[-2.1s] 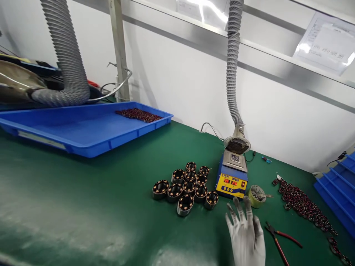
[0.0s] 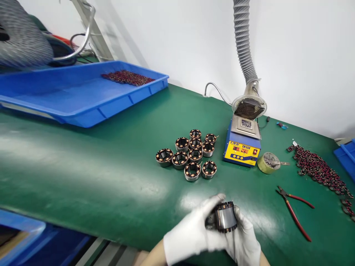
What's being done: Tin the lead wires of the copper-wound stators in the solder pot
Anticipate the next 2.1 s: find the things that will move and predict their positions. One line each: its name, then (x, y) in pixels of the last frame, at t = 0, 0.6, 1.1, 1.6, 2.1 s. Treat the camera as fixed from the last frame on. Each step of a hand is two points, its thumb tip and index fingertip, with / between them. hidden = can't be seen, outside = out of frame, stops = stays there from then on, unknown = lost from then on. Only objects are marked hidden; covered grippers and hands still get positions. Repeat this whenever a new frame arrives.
copper-wound stator: (225, 217) (227, 218) (223, 224) (215, 224) (215, 223)
left hand: (223, 235)/(223, 196) (222, 246)/(222, 199) (220, 198)/(220, 192) (223, 203)/(223, 201) (215, 204)/(214, 204)
right hand: (235, 208)/(222, 205) (238, 203)/(216, 205) (234, 211)/(215, 215) (203, 236)/(215, 220) (203, 236)/(215, 216)

